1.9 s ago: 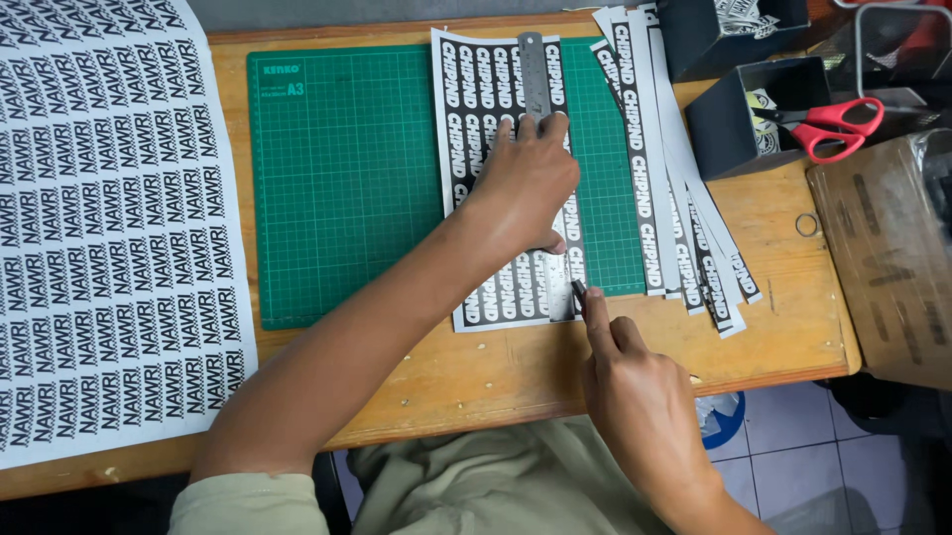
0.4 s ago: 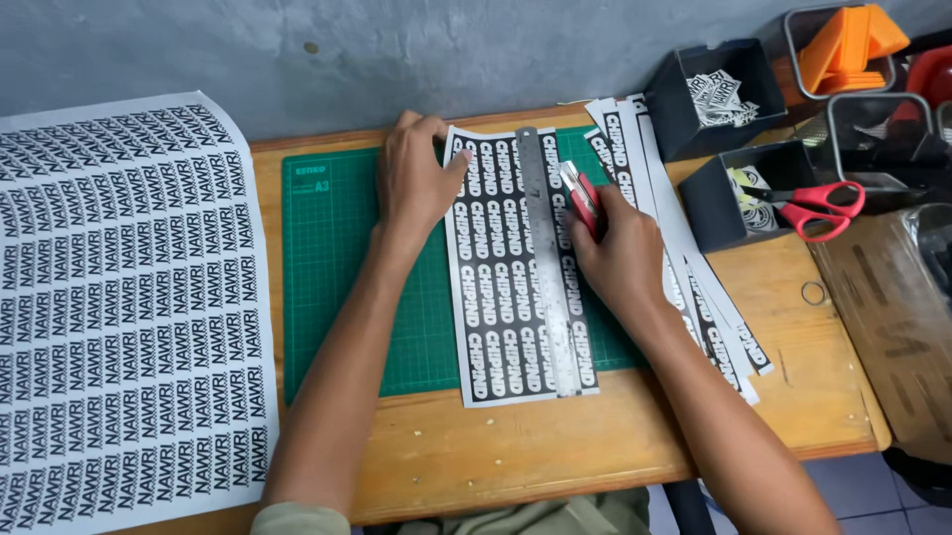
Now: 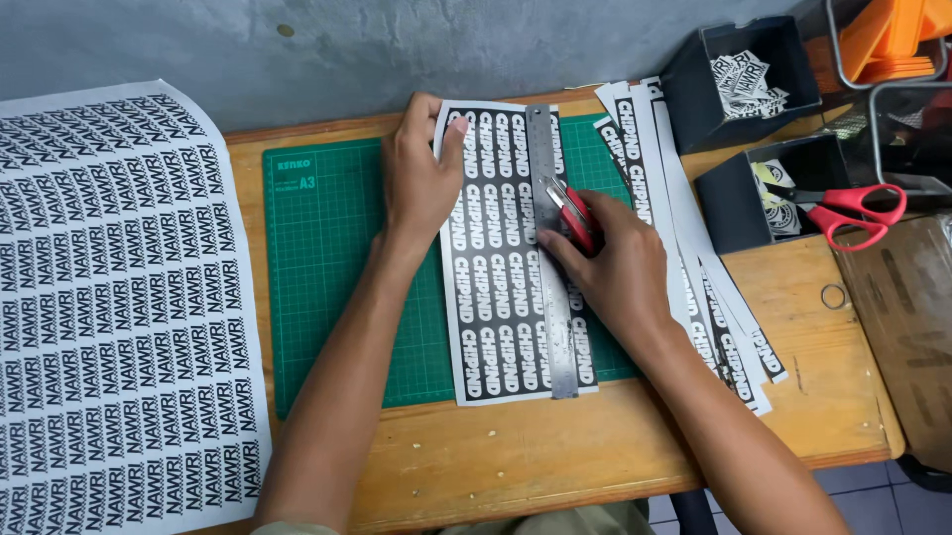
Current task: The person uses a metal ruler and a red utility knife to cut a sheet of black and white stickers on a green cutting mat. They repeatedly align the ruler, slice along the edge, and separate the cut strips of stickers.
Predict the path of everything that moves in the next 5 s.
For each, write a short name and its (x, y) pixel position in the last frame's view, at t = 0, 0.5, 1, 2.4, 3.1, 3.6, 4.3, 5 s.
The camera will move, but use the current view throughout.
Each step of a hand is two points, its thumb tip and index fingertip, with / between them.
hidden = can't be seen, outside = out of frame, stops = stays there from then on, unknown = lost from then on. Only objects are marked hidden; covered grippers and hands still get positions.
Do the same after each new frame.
black and white CHIPND sticker sheet: (513, 253) (510, 242) (507, 237) (502, 229) stops
metal ruler: (552, 250) (550, 247) (546, 281) (555, 299) stops
red utility knife: (573, 215) (563, 228) (549, 270) (580, 228) (604, 226) (620, 380) (611, 382) (603, 376)
left hand: (460, 116)/(441, 135) (469, 146)/(450, 89) (464, 140)/(442, 78) (584, 381)/(554, 265) (583, 385)/(555, 269) (580, 386)/(555, 270) (577, 389)/(557, 276) (581, 387)/(560, 278)
right hand: (541, 234)/(575, 200) (538, 245)/(564, 199) (539, 292)/(551, 233) (571, 254)/(582, 196) (594, 257)/(602, 198) (626, 409)/(623, 349) (616, 415)/(619, 362) (634, 419)/(616, 368)

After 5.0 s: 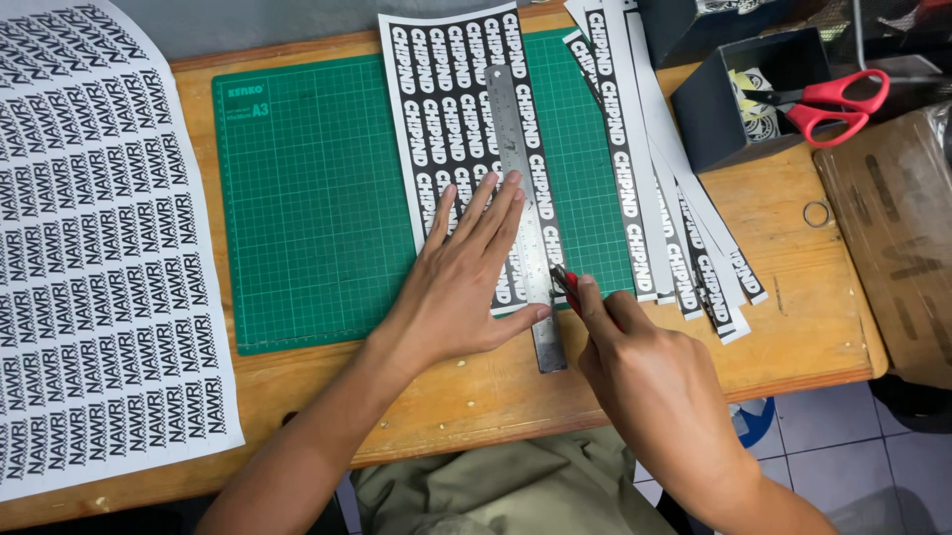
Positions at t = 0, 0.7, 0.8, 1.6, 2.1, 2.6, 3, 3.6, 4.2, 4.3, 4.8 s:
black and white CHIPND sticker sheet: (472, 158) (472, 158) (472, 158) (472, 158) (472, 158) (473, 181) (481, 205) (493, 236) (484, 266) stops
metal ruler: (525, 218) (531, 219) (531, 219) (525, 221) (510, 231) (495, 259) (498, 255) (501, 269) (485, 307) stops
red utility knife: (574, 294) (576, 292) (576, 292) (571, 303) (628, 312) (577, 92) (567, 64) (554, 65) stops
CHIPND sticker strip: hidden hidden hidden hidden hidden hidden hidden hidden (492, 264) (489, 265) (552, 266)
left hand: (552, 309)/(526, 191) (549, 310)/(530, 192) (549, 310)/(530, 193) (546, 309)/(526, 193) (532, 313)/(512, 195) (510, 143)/(469, 76) (493, 138)/(467, 64) (498, 133)/(490, 49) (495, 120)/(497, 95) (493, 107)/(500, 103) (493, 101)/(497, 111)
right hand: (607, 337)/(586, 284) (603, 337)/(585, 287) (600, 340)/(586, 286) (591, 349)/(582, 289) (640, 341)/(627, 274) (581, 121)/(598, 68) (557, 119)/(563, 57) (533, 128)/(550, 48) (517, 120)/(528, 113) (518, 113)/(526, 111) (529, 97)/(522, 108)

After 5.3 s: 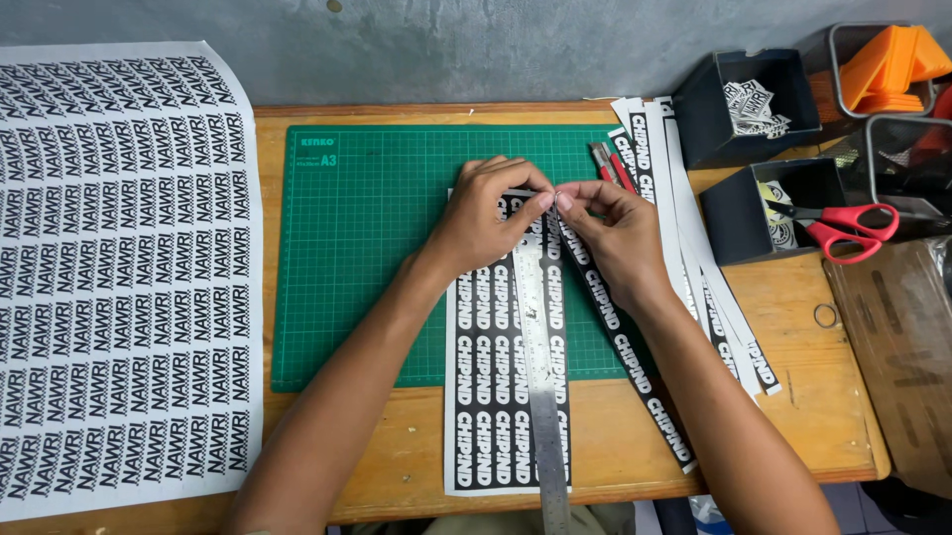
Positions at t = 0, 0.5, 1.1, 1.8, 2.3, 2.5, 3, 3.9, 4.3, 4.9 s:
black and white CHIPND sticker sheet: (506, 339) (505, 340) (500, 340) (507, 339) (507, 339) (507, 339) (510, 342) (509, 283) (505, 285) (524, 267)
metal ruler: (540, 383) (540, 383) (540, 383) (540, 383) (540, 383) (540, 383) (555, 404) (567, 317) (548, 282) (542, 262)
red utility knife: (616, 171) (616, 171) (616, 171) (616, 171) (616, 171) (616, 171) (629, 188) (598, 218) (590, 223) (599, 211)
CHIPND sticker strip: (619, 336) (618, 342) (608, 344) (590, 302) (685, 252) (674, 252) hidden hidden hidden hidden
left hand: (552, 193)/(551, 199) (555, 193)/(554, 201) (555, 194)/(556, 206) (562, 177)/(561, 180) (564, 191)/(571, 182) (554, 216)/(565, 208) (539, 351)/(531, 247) (537, 316)/(508, 210) (542, 264)/(513, 189) (531, 238)/(521, 182)
right hand: (558, 195)/(561, 188) (561, 190)/(566, 193) (577, 195)/(573, 196) (584, 228)/(586, 212) (692, 183)/(685, 168) (685, 192)/(680, 159) (621, 219)/(633, 192) (550, 252)/(580, 224) (550, 256)/(577, 229) (562, 243)/(586, 218)

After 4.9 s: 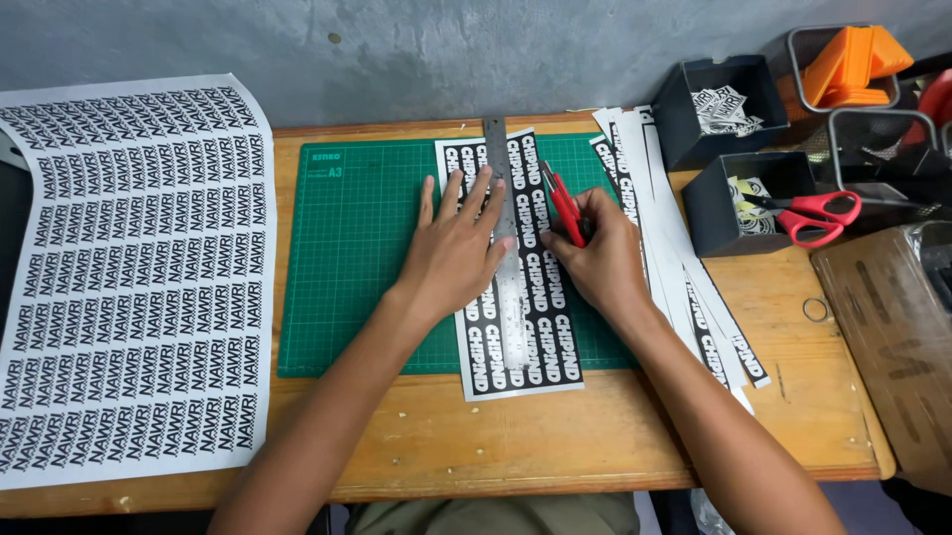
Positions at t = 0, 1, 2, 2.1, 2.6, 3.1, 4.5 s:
metal ruler: (506, 250) (537, 260) (533, 261) (532, 260) stops
red utility knife: (564, 207) (559, 203) (546, 225) (540, 228) (532, 225) (554, 211) (573, 196)
left hand: (511, 238)/(502, 188) (551, 273)/(523, 200) (543, 276)/(525, 175) (548, 275)/(524, 175) (544, 274)/(523, 175) (546, 273)/(523, 177) (544, 288)/(522, 177)
right hand: (543, 243)/(564, 219) (560, 247)/(576, 221) (559, 260)/(555, 230) (556, 263)/(549, 232) (557, 269)/(546, 238) (558, 247)/(563, 224) (551, 244)/(574, 213)

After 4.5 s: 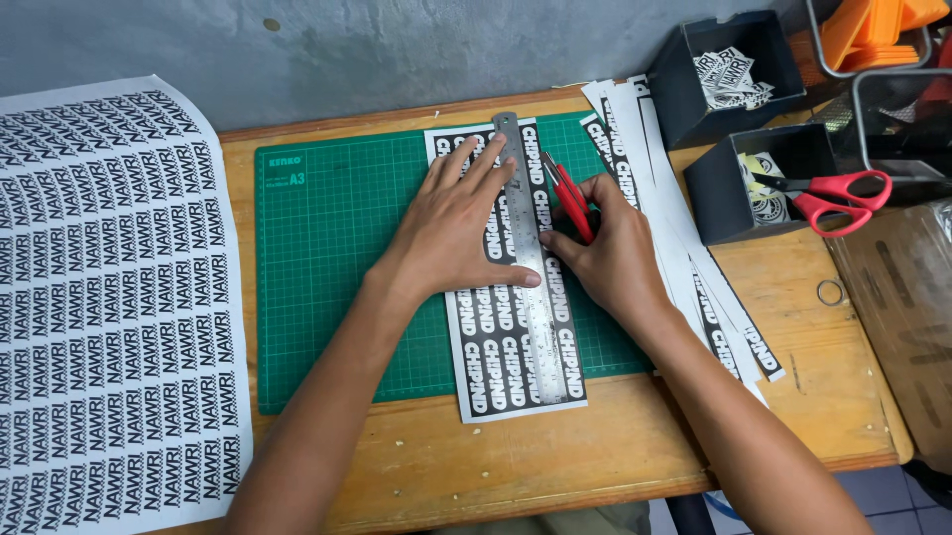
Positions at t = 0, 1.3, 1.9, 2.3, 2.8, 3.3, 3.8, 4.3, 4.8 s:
red utility knife: (570, 199) (589, 187) (589, 188) (588, 186) (589, 187) (588, 185) (586, 191) stops
right hand: (545, 242)/(568, 207) (557, 215)/(577, 202) (558, 214)/(577, 201) (557, 216)/(577, 201) (557, 216)/(576, 201) (557, 216)/(576, 201) (562, 211)/(579, 201) stops

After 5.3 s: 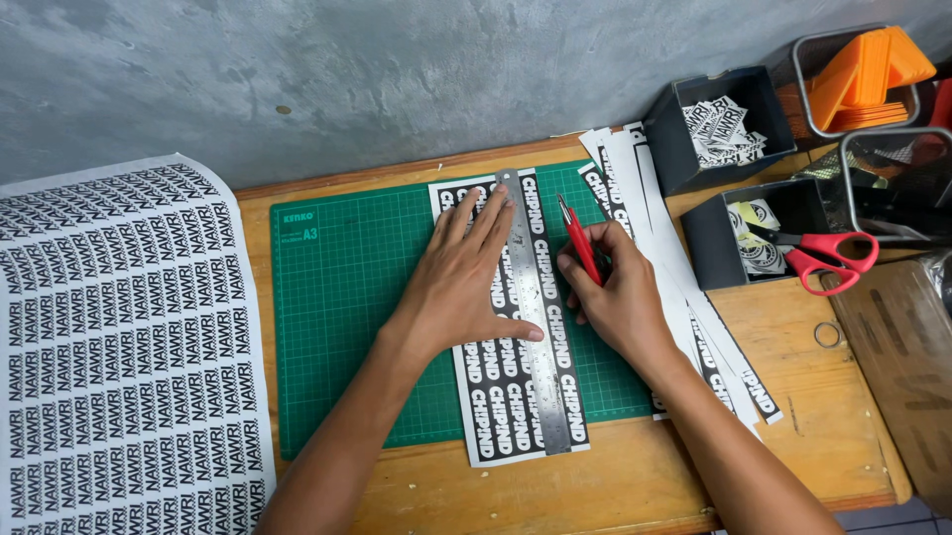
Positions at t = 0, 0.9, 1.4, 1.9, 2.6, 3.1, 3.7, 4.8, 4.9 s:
red utility knife: (580, 244) (579, 243) (580, 243) (567, 254) (558, 257) stops
right hand: (562, 262)/(576, 248) (561, 261)/(576, 249) (561, 262)/(576, 250) (550, 287)/(575, 253) stops

